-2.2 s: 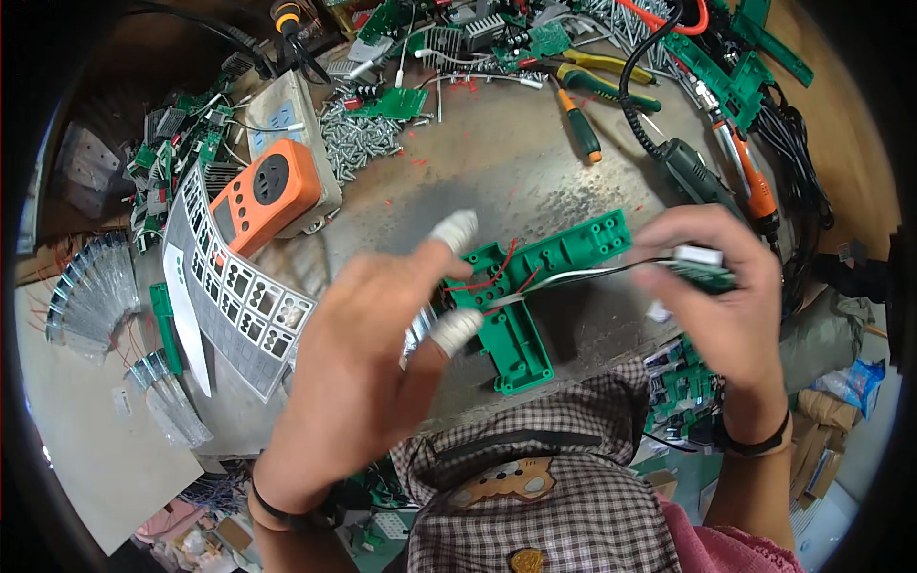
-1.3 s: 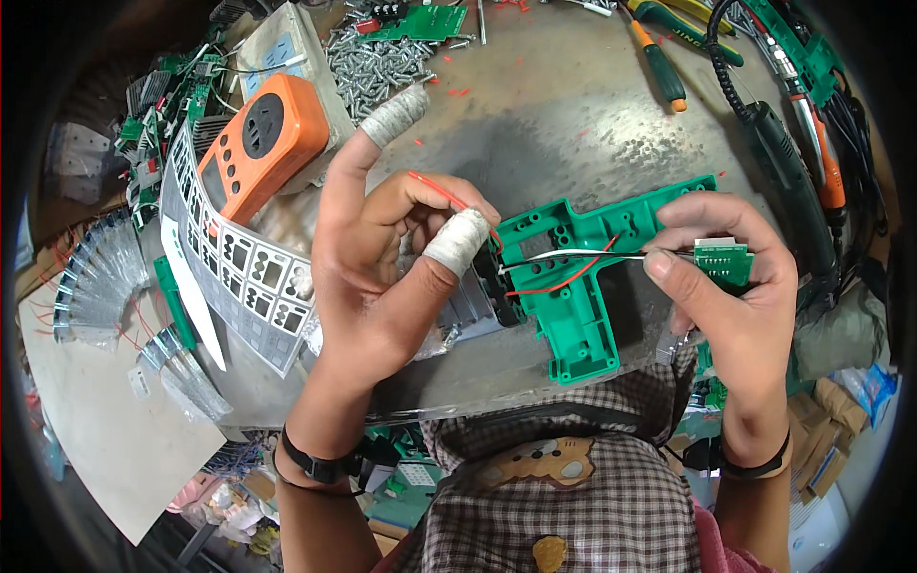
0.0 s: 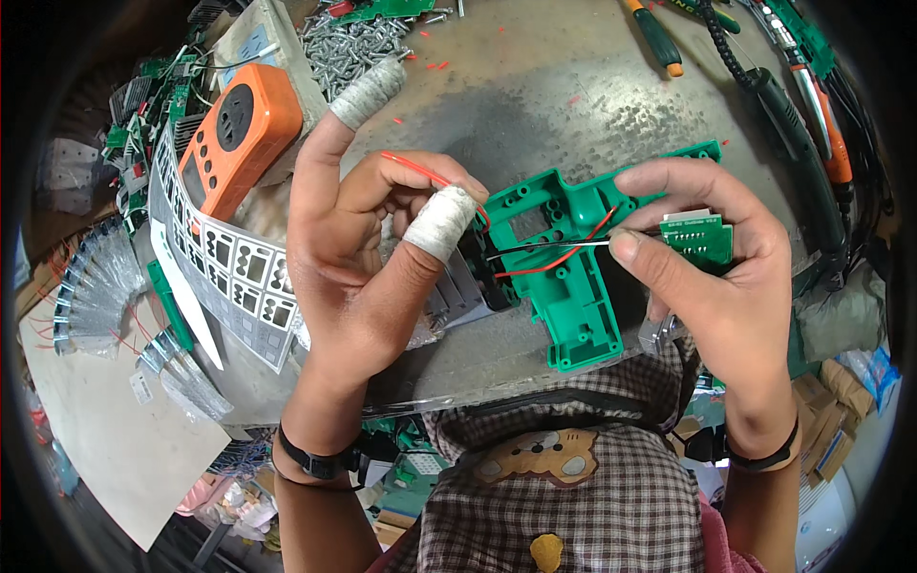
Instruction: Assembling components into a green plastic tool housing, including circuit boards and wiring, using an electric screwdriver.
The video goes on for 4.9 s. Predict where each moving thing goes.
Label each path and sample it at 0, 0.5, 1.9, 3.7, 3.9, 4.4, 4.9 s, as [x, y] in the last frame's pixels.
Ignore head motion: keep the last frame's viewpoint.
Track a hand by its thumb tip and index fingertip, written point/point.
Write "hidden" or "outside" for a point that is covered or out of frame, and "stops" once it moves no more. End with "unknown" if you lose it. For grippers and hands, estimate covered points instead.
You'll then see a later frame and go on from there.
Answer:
green plastic tool housing: [570, 239] [571, 240] [550, 213] [563, 245] [596, 256] [580, 250] [559, 258]
green circuit board with heat sink: [695, 242] [688, 243] [618, 267] [601, 331] [594, 324] [591, 310] [525, 338]
left hand: [460, 208]/[378, 86] [459, 208]/[381, 90] [547, 310]/[570, 235] [536, 271]/[500, 112] [544, 252]/[471, 102] [523, 234]/[489, 106] [436, 242]/[422, 122]
right hand: [619, 240]/[624, 178] [612, 244]/[614, 172] [592, 204]/[582, 103] [600, 396]/[560, 334] [604, 398]/[554, 325] [602, 396]/[545, 336] [645, 281]/[630, 222]

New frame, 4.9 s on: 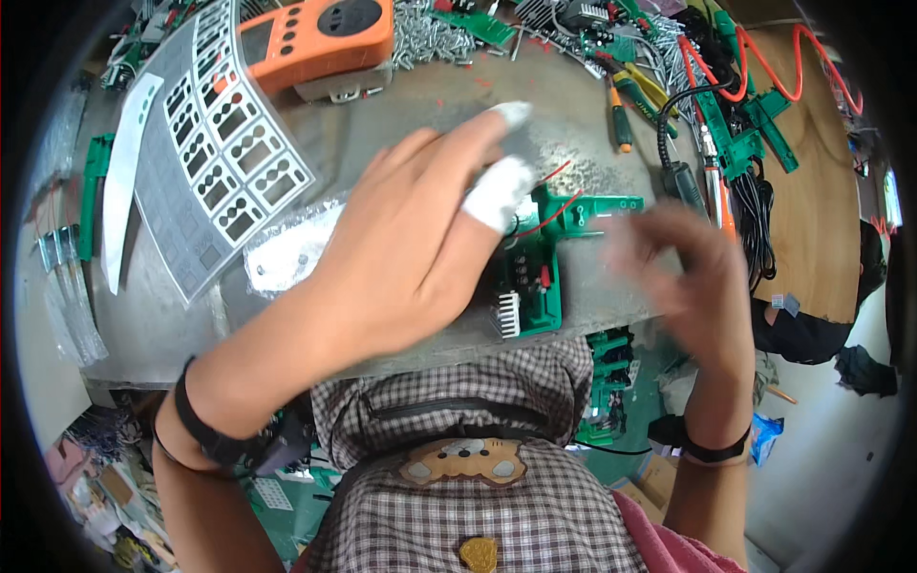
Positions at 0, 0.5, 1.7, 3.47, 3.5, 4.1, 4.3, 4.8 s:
green plastic tool housing: [552, 229] [532, 237] [510, 216] [557, 225] [555, 223] [556, 217] [548, 233] [548, 233]
green circuit board with heat sink: [526, 275] [535, 259] stops
dark green electric screwdriver: [685, 189] [685, 189] [685, 189] [776, 58] [752, 43] [719, 20] [791, 74] [753, 62]
left hand: [489, 183]/[509, 108] [491, 183]/[470, 102] [506, 140]/[467, 99] [517, 264]/[538, 171] [521, 262]/[541, 168] [521, 272]/[550, 188] [521, 163]/[536, 97] [509, 102]/[528, 65]
right hand: [596, 265]/[592, 224] [523, 173]/[532, 144] [554, 152]/[569, 143] [762, 34]/outside outside outside [818, 79]/outside [716, 17]/outside

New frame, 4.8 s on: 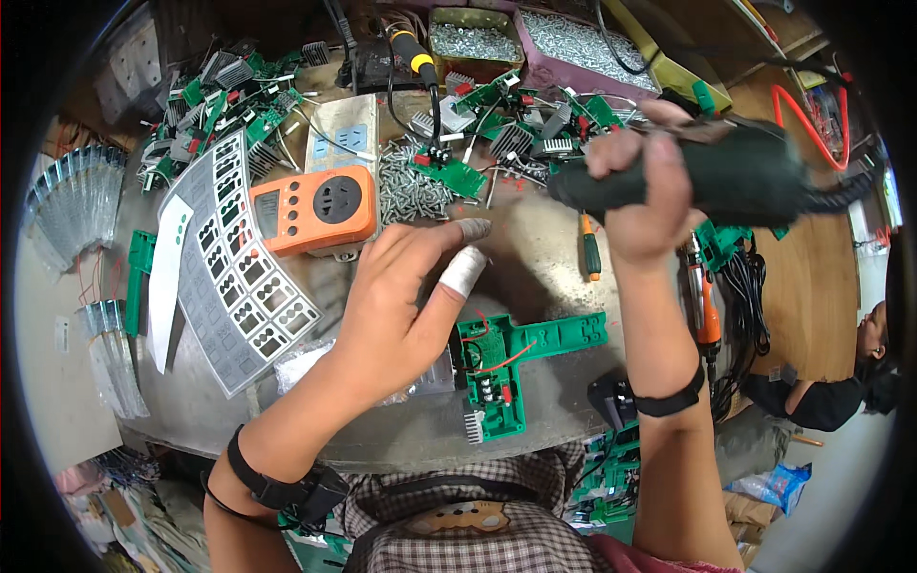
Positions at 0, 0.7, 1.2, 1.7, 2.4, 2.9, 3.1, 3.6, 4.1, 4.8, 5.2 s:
green plastic tool housing: [513, 352] [513, 352] [513, 352] [513, 352] [515, 358] [516, 353] [532, 345] [514, 348] [506, 351] [510, 353] [510, 357]
dark green electric screwdriver: [688, 175] [727, 382] [739, 410] [721, 416] [622, 422] [566, 406] [559, 423] [669, 323] [652, 339] stops
left hand: [463, 268]/[478, 229] [482, 340]/[528, 321] [490, 370]/[529, 350] [488, 369]/[529, 347] [482, 352]/[502, 334] [473, 359]/[506, 335] [478, 359]/[508, 335] [466, 385]/[509, 364] [448, 399]/[484, 380] [457, 398]/[473, 343] [430, 392]/[496, 340]
right hand: [647, 137]/[635, 109] [858, 465]/[873, 361] unknown

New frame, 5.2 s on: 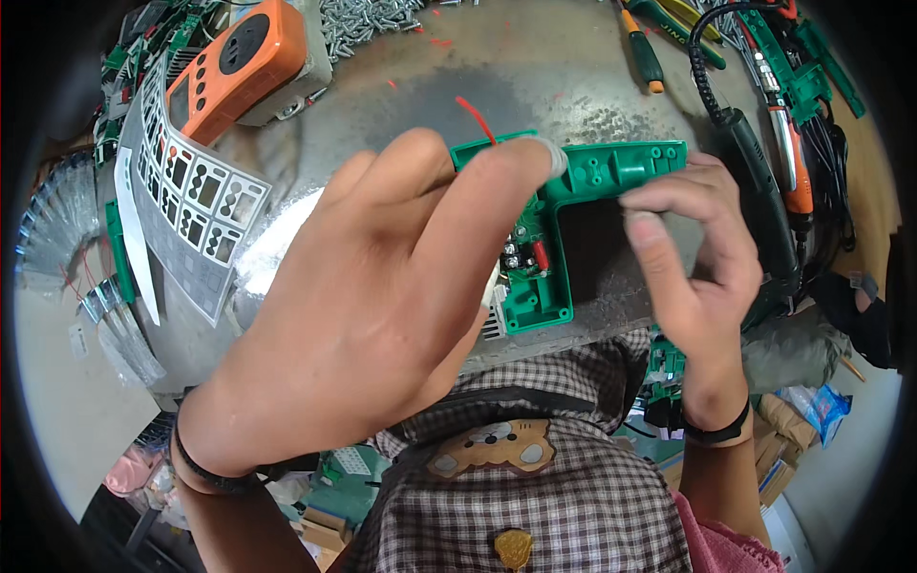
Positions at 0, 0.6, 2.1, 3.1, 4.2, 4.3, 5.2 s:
green plastic tool housing: [552, 201] [559, 200] [526, 216] [507, 180] [568, 195] stops
green circuit board with heat sink: [521, 249] [522, 236] [509, 268] stops
dark green electric screwdriver: [758, 193] [758, 193] [632, 479] [764, 184] stops
black bundled power cord: hidden hidden hidden [839, 173] [788, 83] [779, 83] [764, 58]
left hand: [427, 268]/[520, 169] [428, 271]/[517, 152] [475, 254]/[541, 150] [418, 266]/[367, 148] [568, 282]/[558, 134] [475, 157]/outside [495, 236]/[490, 192]
right hand: [618, 224]/[626, 209] [710, 230]/[722, 215] unknown

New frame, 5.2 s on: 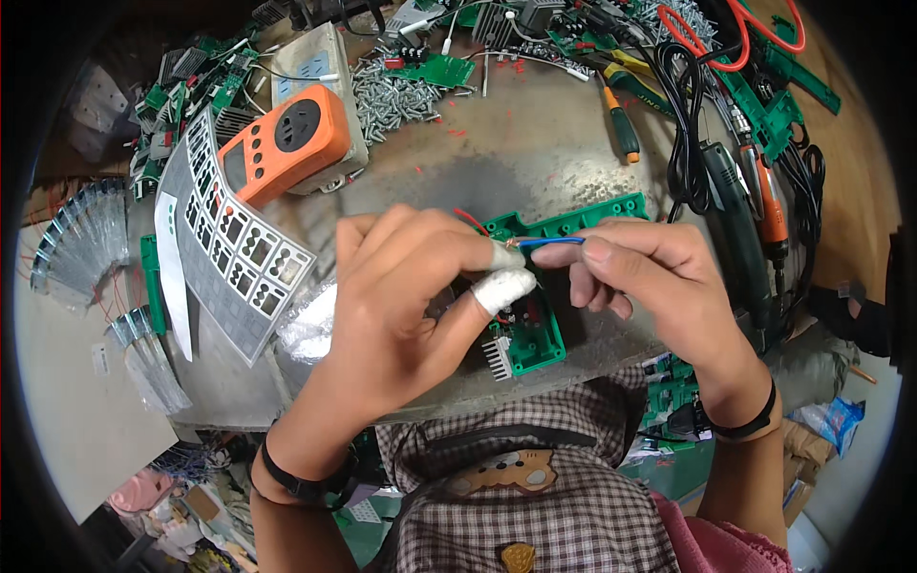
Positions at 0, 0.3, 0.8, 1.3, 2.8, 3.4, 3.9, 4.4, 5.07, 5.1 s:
green plastic tool housing: [533, 272] [533, 272] [533, 272] [533, 272] [551, 256] [549, 269] [544, 261] [541, 264] [527, 270] [527, 270]
dark green electric screwdriver: [735, 222] [735, 222] [735, 222] [735, 222] [735, 222] [735, 222] [837, 260] [561, 380] [844, 271] [824, 251]
black bundled power cord: [685, 150] [685, 157] [689, 156] [679, 172] [683, 194] [707, 177] [683, 157] stops
left hand: [500, 300]/[496, 268] [503, 297]/[506, 266] [508, 297]/[500, 284] [472, 349]/[483, 324] [471, 278]/[505, 239] [492, 291]/[527, 171] [521, 271]/[552, 169] [501, 267]/[556, 186] [454, 260]/[415, 138] [453, 267]/[412, 151]
right hand: [594, 244]/[549, 259] [569, 292]/[546, 318] [568, 293]/[554, 277] [564, 324]/[567, 313] [544, 291]/[569, 281] [557, 288]/[553, 197] [871, 236]/[845, 160] [734, 438]/[639, 220] [837, 263]/[836, 200] [817, 249]/[826, 207]

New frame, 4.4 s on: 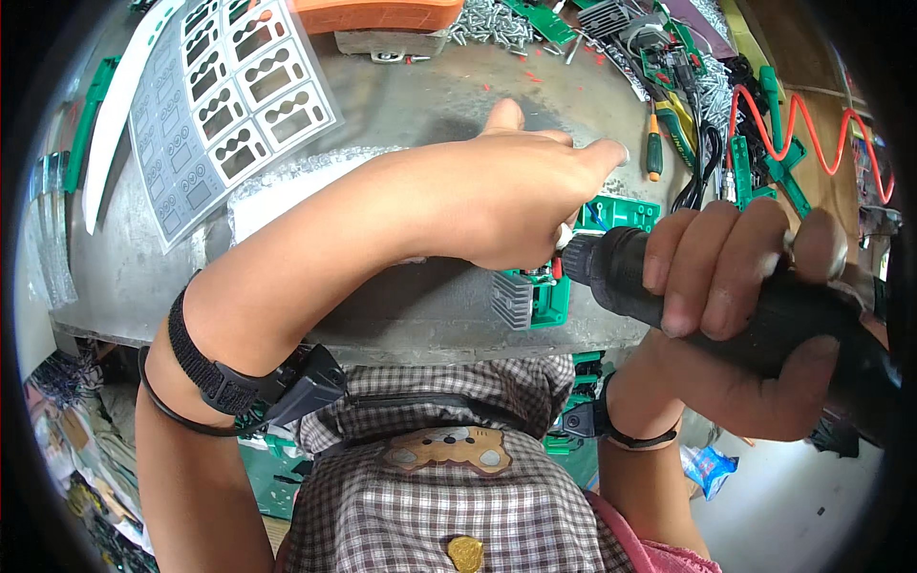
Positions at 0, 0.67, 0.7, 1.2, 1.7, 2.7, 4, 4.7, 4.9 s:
green plastic tool housing: [576, 226] [587, 224] [587, 224] [587, 224] [583, 217] [590, 214] [583, 221] stops
dark green electric screwdriver: [731, 312] [792, 326] [774, 309] [733, 271] stops
black bundled power cord: [702, 169] [702, 169] [702, 169] [702, 169] [715, 193] [699, 195] [705, 183] [702, 187] [705, 191]
left hand: [522, 216]/[601, 166] [528, 183]/[557, 53] [516, 190]/[537, 61] [569, 117]/[578, 110] [539, 187]/[550, 165] [550, 195]/[565, 186] [537, 232]/[570, 213] [520, 236]/[558, 221] [519, 238]/[560, 219]
right hand: [840, 345]/[814, 224] [790, 319]/[798, 278] [771, 306]/[783, 281] [642, 274]/[662, 233] [621, 233]/[621, 220] [665, 265]/[672, 235] [608, 239]/[608, 243] [588, 258]/[594, 239] [582, 258]/[597, 243]

